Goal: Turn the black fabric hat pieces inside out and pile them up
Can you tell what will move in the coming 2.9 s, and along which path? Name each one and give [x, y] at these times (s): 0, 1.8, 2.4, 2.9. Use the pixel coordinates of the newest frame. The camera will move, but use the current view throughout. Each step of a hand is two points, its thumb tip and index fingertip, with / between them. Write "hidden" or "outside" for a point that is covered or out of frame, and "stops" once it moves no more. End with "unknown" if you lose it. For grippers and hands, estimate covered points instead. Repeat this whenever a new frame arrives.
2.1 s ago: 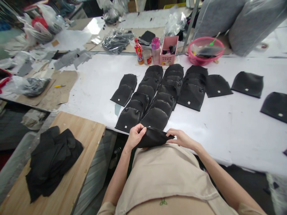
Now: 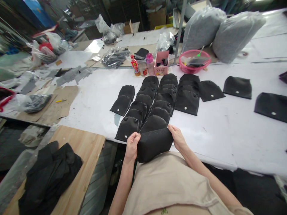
left hand: [140, 134]/[138, 140] [119, 147]/[123, 149] unknown
right hand: [168, 125]/[167, 131] [187, 132]/[187, 132] [237, 106]/[237, 104] [239, 94]/[235, 94]

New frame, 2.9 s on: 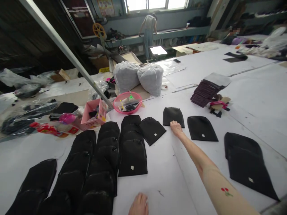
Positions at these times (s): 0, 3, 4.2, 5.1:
black fabric hat piece: [173, 117] [172, 212] stops
black fabric hat piece: [250, 170] [232, 163] outside outside
black fabric hat piece: [242, 142] [248, 146] outside outside
right hand: [173, 125]/[171, 125] [249, 158]/[248, 156] [148, 214]/outside outside

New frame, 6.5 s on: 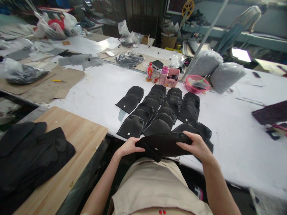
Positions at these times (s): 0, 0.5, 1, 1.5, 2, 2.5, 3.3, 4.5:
black fabric hat piece: [164, 145] [150, 153] [149, 140] [153, 136] [155, 139] [155, 140] [154, 140] [159, 145]
left hand: [145, 150]/[146, 147] [144, 147]/[148, 144] [135, 129]/[137, 129] [138, 132]/[137, 131] [141, 134]/[140, 134] [138, 133]/[138, 136] [133, 137]/[133, 142] [157, 137]/[153, 143]
right hand: [176, 142]/[179, 143] [161, 141]/[161, 137] [157, 126]/[155, 126] [166, 124]/[165, 129] [169, 127]/[169, 130] [168, 126]/[170, 129] [168, 127]/[172, 130] [157, 137]/[161, 138]

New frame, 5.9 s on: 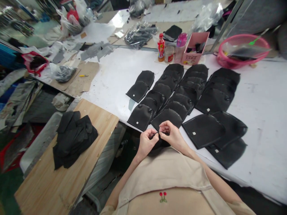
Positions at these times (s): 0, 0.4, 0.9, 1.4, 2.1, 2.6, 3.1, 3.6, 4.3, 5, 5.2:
black fabric hat piece: [159, 144] [160, 144] [160, 142] [160, 141] [157, 136] [157, 135] [157, 135] [156, 137] [156, 137] [158, 134] [159, 134]
left hand: [158, 134]/[157, 137] [159, 134]/[158, 138] [158, 132]/[158, 137] [160, 134]/[159, 137] [150, 130]/[149, 134] [147, 129]/[147, 133] [148, 129]/[148, 132] [152, 131]/[152, 134] [151, 129]/[149, 134] [147, 128]/[144, 133] [148, 128]/[144, 133]
right hand: [160, 133]/[160, 128] [160, 133]/[161, 129] [161, 142]/[161, 135] [162, 133]/[163, 135] [165, 134]/[167, 133] [166, 129]/[168, 132] [165, 130]/[167, 132] [159, 133]/[161, 134] [160, 131]/[163, 132] [167, 127]/[171, 129] [167, 126]/[172, 129]

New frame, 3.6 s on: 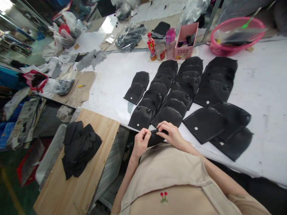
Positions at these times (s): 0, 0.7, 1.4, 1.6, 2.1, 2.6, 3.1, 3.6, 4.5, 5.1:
black fabric hat piece: [155, 139] [155, 138] [157, 134] [158, 134] [158, 134] [158, 135] [160, 135] [159, 139] [164, 140] [166, 139]
left hand: [150, 133]/[151, 136] [150, 131]/[148, 136] [145, 130]/[144, 135] [146, 130]/[144, 135] [145, 130]/[143, 136] [145, 132]/[143, 136] [159, 135]/[158, 134] [159, 130]/[159, 135] [165, 134]/[162, 138] [165, 134]/[163, 138]
right hand: [157, 133]/[160, 135] [159, 132]/[162, 132] [165, 127]/[169, 128] [165, 126]/[171, 128] [165, 125]/[171, 128] [164, 125]/[170, 128] [158, 131]/[163, 132] [161, 135]/[164, 135] [165, 133]/[164, 129] [166, 134]/[164, 129]

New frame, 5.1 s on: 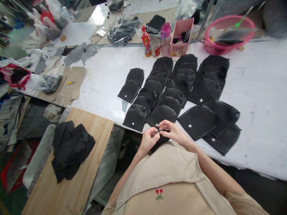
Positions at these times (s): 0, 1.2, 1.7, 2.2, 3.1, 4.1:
left hand: [160, 133]/[158, 136] [160, 135]/[159, 137] [163, 138]/[161, 138] [165, 139]/[161, 139] [160, 134]/[159, 140] [155, 132]/[152, 138]
right hand: [161, 133]/[159, 128] [162, 133]/[163, 135] [162, 132]/[164, 133] [162, 135]/[163, 138] [162, 133]/[164, 132] [164, 134]/[165, 134]

